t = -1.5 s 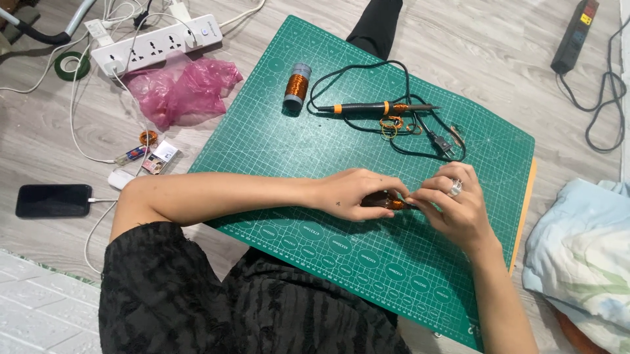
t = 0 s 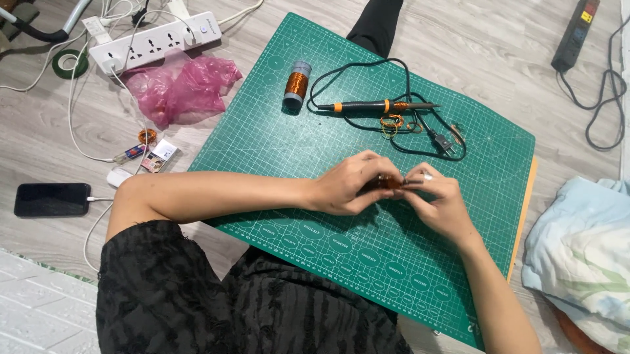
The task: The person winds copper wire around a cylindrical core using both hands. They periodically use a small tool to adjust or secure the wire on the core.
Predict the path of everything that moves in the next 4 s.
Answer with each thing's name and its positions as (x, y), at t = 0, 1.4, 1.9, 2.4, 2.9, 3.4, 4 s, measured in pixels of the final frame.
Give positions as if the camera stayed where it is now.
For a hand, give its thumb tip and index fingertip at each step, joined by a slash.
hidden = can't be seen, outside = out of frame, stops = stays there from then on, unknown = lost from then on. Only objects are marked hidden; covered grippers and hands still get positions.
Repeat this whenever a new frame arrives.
dark cylindrical tool wound with copper wire: (384, 182) (374, 164) (375, 194) (379, 187) stops
left hand: (391, 191)/(402, 176) (388, 164)/(399, 169) (396, 214)/(396, 198) (395, 199)/(401, 193) (398, 175)/(407, 177) (398, 186)/(401, 180) (401, 190)/(409, 192)
right hand: (398, 192)/(397, 190) (401, 190)/(395, 191) (389, 199)/(393, 197) (398, 196)/(401, 190) (399, 188)/(412, 172) (396, 192)/(400, 177) (395, 193)/(399, 176)

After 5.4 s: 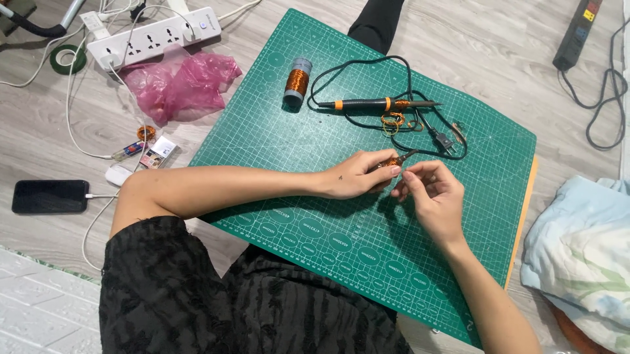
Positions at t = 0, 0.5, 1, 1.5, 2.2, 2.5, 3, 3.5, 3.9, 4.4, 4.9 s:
dark cylindrical tool wound with copper wire: (379, 169) (373, 167) (367, 164) stops
left hand: (395, 167)/(398, 179) (389, 156)/(387, 172) (380, 142)/(385, 159) (373, 131)/(378, 142) (375, 129)/(378, 141) (378, 134)/(384, 143) (380, 136)/(382, 148) (383, 138)/(385, 151) (383, 141)/(388, 152) (383, 141)/(387, 153) (379, 136)/(383, 147)
right hand: (408, 173)/(407, 170) (391, 187)/(401, 160) (376, 198)/(380, 186) (369, 202)/(376, 171) (424, 180)/(431, 160) (429, 178)/(433, 162) (383, 183)/(378, 185) (401, 173)/(409, 147) (400, 175)/(401, 161) (388, 182)/(390, 183) (363, 204)/(359, 206)

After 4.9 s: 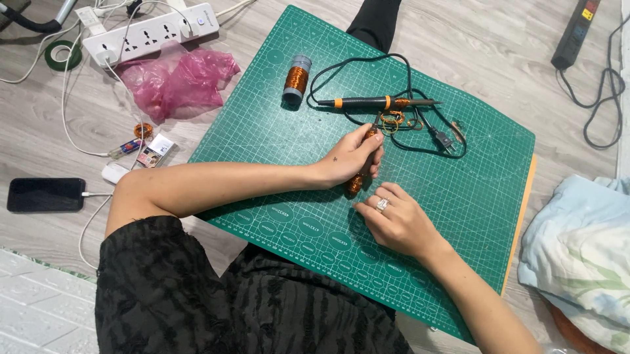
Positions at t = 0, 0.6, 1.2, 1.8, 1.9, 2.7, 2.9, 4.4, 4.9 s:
right hand: (363, 203)/(358, 205) (363, 205)/(349, 201) (363, 199)/(358, 199) (392, 181)/(395, 185) (386, 189)/(383, 193) (397, 189)/(413, 195) (406, 180)/(414, 183) (375, 193)/(377, 195) (353, 209)/(350, 207)

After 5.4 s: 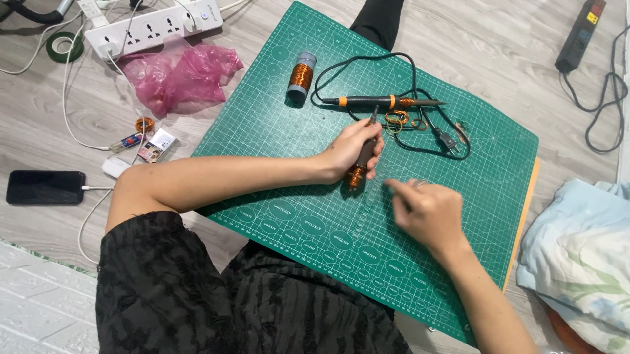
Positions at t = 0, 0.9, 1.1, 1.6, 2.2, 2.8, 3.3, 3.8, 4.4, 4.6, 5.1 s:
right hand: (405, 185)/(390, 183) (379, 188)/(377, 186) (377, 188)/(375, 185) (371, 201)/(365, 203) (365, 202)/(355, 203) (392, 191)/(392, 195) (440, 181)/(441, 190) (463, 182)/(458, 196) (401, 188)/(395, 172) (380, 193)/(376, 186) (364, 206)/(356, 204)

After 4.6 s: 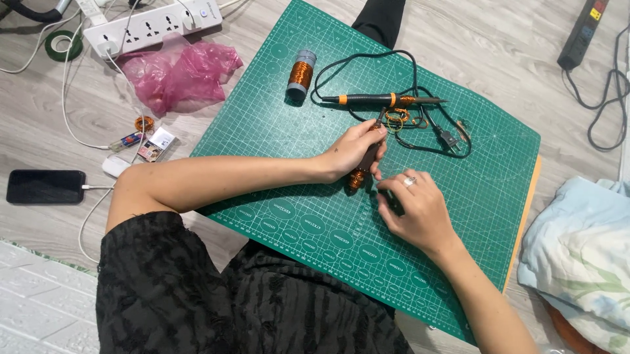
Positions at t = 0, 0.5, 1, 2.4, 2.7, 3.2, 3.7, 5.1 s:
right hand: (381, 192)/(376, 185) (365, 204)/(356, 203) (435, 184)/(423, 182) (374, 196)/(376, 193) (387, 187)/(385, 186) (370, 200)/(357, 203) (436, 177)/(428, 174) (376, 189)/(378, 187)

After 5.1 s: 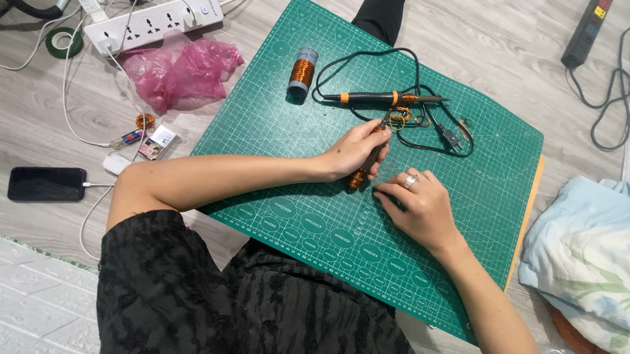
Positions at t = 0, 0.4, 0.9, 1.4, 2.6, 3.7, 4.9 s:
dark cylindrical tool wound with copper wire: (369, 158) (370, 157) (369, 151) (370, 156) (335, 86) (363, 152) (361, 151)
left hand: (385, 129)/(388, 145) (386, 129)/(390, 143) (380, 119)/(384, 133) (385, 127)/(387, 140) (355, 51)/(352, 65) (380, 125)/(384, 135) (380, 126)/(381, 137)
right hand: (377, 189)/(379, 187) (384, 193)/(373, 191) (390, 198)/(372, 202) (438, 177)/(419, 175) (459, 161)/(460, 165) (377, 190)/(377, 184) (432, 185)/(409, 177)

